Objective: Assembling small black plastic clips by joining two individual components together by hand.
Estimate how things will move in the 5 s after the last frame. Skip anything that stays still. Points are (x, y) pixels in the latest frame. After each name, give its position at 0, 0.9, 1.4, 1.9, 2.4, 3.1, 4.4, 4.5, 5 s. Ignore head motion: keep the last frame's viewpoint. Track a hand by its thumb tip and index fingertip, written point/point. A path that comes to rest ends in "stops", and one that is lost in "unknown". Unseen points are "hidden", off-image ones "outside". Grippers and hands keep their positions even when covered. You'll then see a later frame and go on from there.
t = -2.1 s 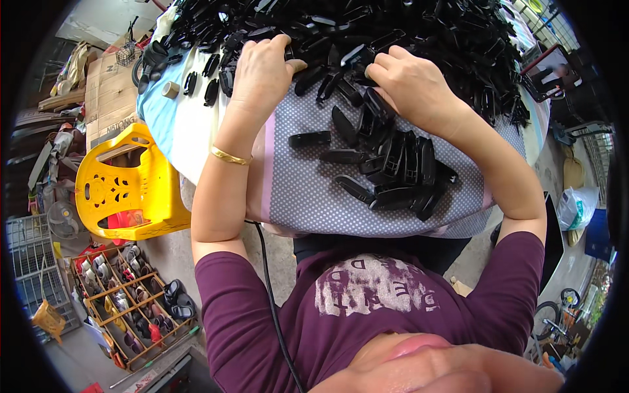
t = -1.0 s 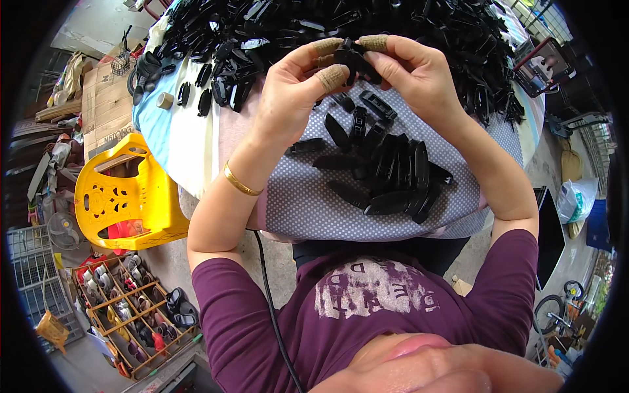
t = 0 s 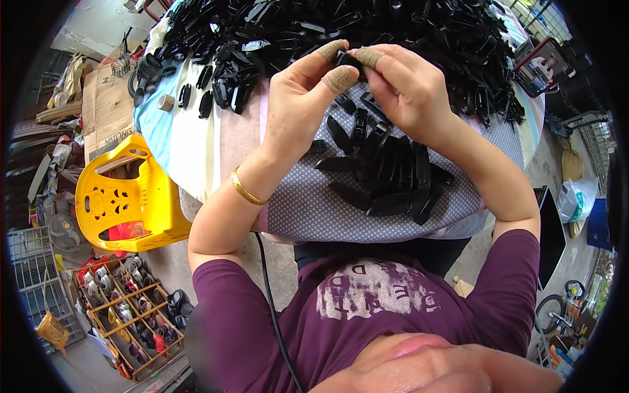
black plastic clip base: hidden hidden (290, 47) (331, 45) (337, 60) hidden hidden hidden hidden
black plastic clip cover: hidden hidden (347, 43) (344, 45) (352, 68) (368, 144) hidden hidden hidden
black plastic clip base: hidden hidden hidden hidden hidden hidden (321, 52) (325, 53) (333, 55)
left hand: (345, 71)/(343, 47) (354, 122)/(362, 98) (299, 52)/(283, 44) (330, 67)/(326, 35) (337, 66)/(333, 35) (374, 157)/(394, 120) (328, 58)/(322, 20) (333, 59)/(327, 20) (335, 62)/(313, 19)
right hand: (365, 68)/(358, 51) (348, 98)/(343, 85) (366, 64)/(354, 41) (355, 75)/(347, 48) (347, 88)/(345, 53) (376, 75)/(368, 61) (359, 65)/(348, 53) (362, 64)/(352, 52) (353, 70)/(354, 50)

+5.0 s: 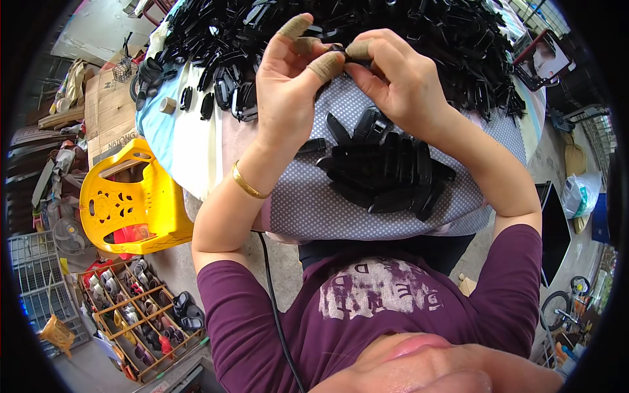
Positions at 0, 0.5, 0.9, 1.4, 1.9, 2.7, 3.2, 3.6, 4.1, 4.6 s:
black plastic clip base: (331, 53) (347, 66) (331, 84) hidden hidden hidden hidden hidden hidden hidden
black plastic clip cover: (349, 57) (360, 72) (346, 77) hidden hidden hidden hidden hidden hidden hidden
black plastic clip base: hidden hidden hidden hidden (264, 67) (336, 56) (339, 57) (340, 56) (345, 68) hidden
black plastic clip cover: hidden hidden hidden (371, 59) (384, 33) (362, 65) (357, 68) (359, 62) (357, 74) hidden
left hand: (333, 60)/(310, 19) (342, 73)/(349, 49) (359, 87)/(356, 57) (352, 127)/(353, 99) (269, 69)/(263, 59) (338, 73)/(341, 49) (338, 71)/(340, 49) (339, 64)/(341, 41) (353, 85)/(355, 54) (272, 58)/(248, 49)
right hand: (352, 67)/(352, 48) (348, 99)/(344, 70) (372, 66)/(359, 39) (379, 61)/(378, 48) (380, 52)/(376, 33) (368, 60)/(350, 49) (368, 59)/(352, 51) (355, 70)/(360, 51) (362, 93)/(356, 67) (371, 60)/(362, 45)

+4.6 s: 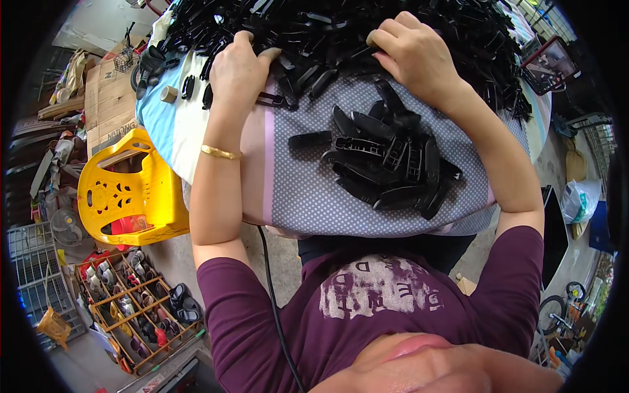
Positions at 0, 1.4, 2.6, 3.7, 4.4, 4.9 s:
black plastic clip base: (263, 47) (357, 57) (351, 59) (381, 88) hidden hidden
black plastic clip cover: (366, 53) (386, 57) (363, 65) (391, 90) hidden hidden
left hand: (279, 48)/(254, 38) (359, 72)/(364, 50) (346, 59)/(356, 38) (391, 105)/(392, 72) (383, 83)/(395, 49) unknown
right hand: (380, 54)/(372, 39) (379, 65)/(372, 38) (359, 89)/(363, 65) (408, 85)/(403, 63) (448, 104)/(457, 93) (444, 95)/(451, 85)

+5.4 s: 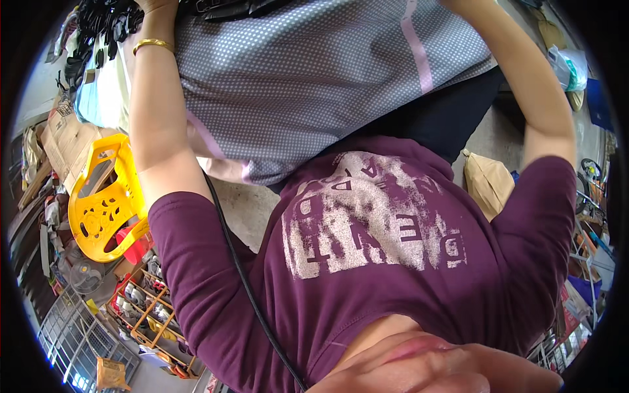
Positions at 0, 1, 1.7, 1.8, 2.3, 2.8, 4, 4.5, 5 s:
bunch of assembled black clips: (241, 7) (241, 7) (241, 7) (241, 7) (241, 7) (241, 7) (241, 7) outside (368, 17)
right hand: outside (190, 80)/(186, 73) (328, 64)/(321, 63) (404, 119)/(392, 105) outside unknown

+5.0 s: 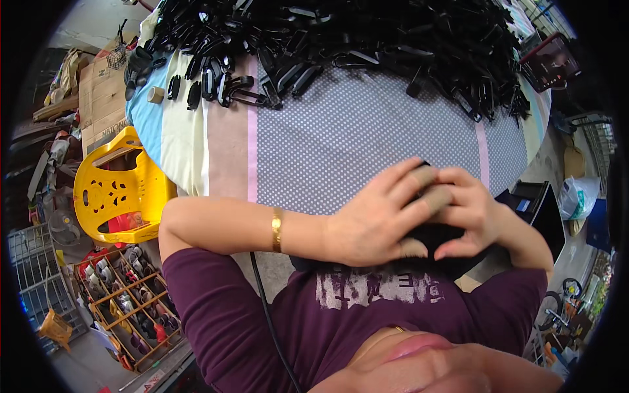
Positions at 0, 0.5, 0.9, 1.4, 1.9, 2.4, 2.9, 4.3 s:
heap of black clip parts: (339, 34) (339, 34) (329, 19) (327, 34) (372, 45) (383, 46) (395, 32) (395, 32)
black plastic clip: hidden hidden hidden hidden hidden hidden (426, 131) (437, 90)
black plastic clip base: hidden hidden hidden hidden hidden hidden (409, 61) (424, 78)
left hand: (420, 258)/(444, 191) (377, 185)/(392, 134) (220, 20)/(211, 8) (300, 11)/outside (363, 67)/(360, 2) (382, 117)/(392, 50) (397, 80)/(414, 66) (424, 86)/(434, 60)
right hand: (434, 253)/(424, 216) (500, 227)/(485, 232) (333, 147)/(303, 104) (352, 104)/(337, 79) (425, 77)/(417, 57) (428, 132)/(421, 111) (432, 144)/(419, 122) (422, 106)/(427, 76)

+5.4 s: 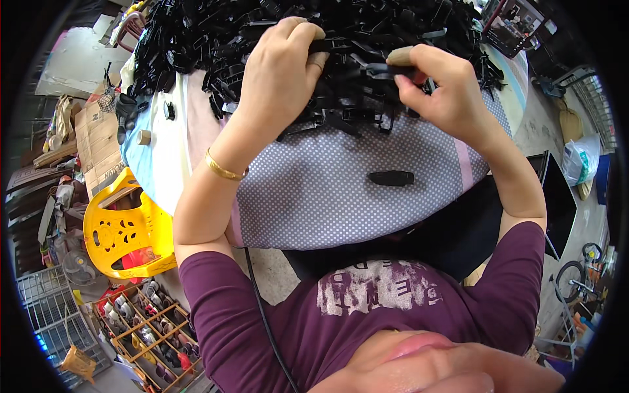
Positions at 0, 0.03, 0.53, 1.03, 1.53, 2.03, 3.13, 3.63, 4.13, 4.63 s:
black plastic clip base: (329, 45) (331, 46) (357, 62) (367, 77) hidden hidden hidden hidden hidden hidden
black plastic clip cover: (387, 71) (390, 68) (378, 73) (378, 82) (360, 173) (360, 159) stops
black plastic clip base: hidden hidden hidden hidden hidden (354, 75) (367, 68) (369, 101) hidden hidden
black plastic clip cover: hidden hidden hidden hidden (391, 118) (392, 82) (384, 73) (374, 106) (383, 209) (383, 209)
left hand: (324, 54)/(321, 37) (326, 55)/(324, 37) (361, 78)/(361, 51) (365, 79)/(375, 60) (375, 176)/(376, 145) (357, 87)/(357, 65) (366, 79)/(366, 55) (363, 97)/(371, 75) (309, 102)/(321, 89) (297, 106)/(316, 90)
right hand: (401, 79)/(392, 62) (402, 75)/(393, 60) (391, 76)/(376, 64) (375, 104)/(377, 78) (401, 121)/(391, 107) (404, 86)/(390, 66) (381, 79)/(388, 64) (377, 122)/(371, 96) (383, 106)/(375, 98) (380, 82)/(372, 48)

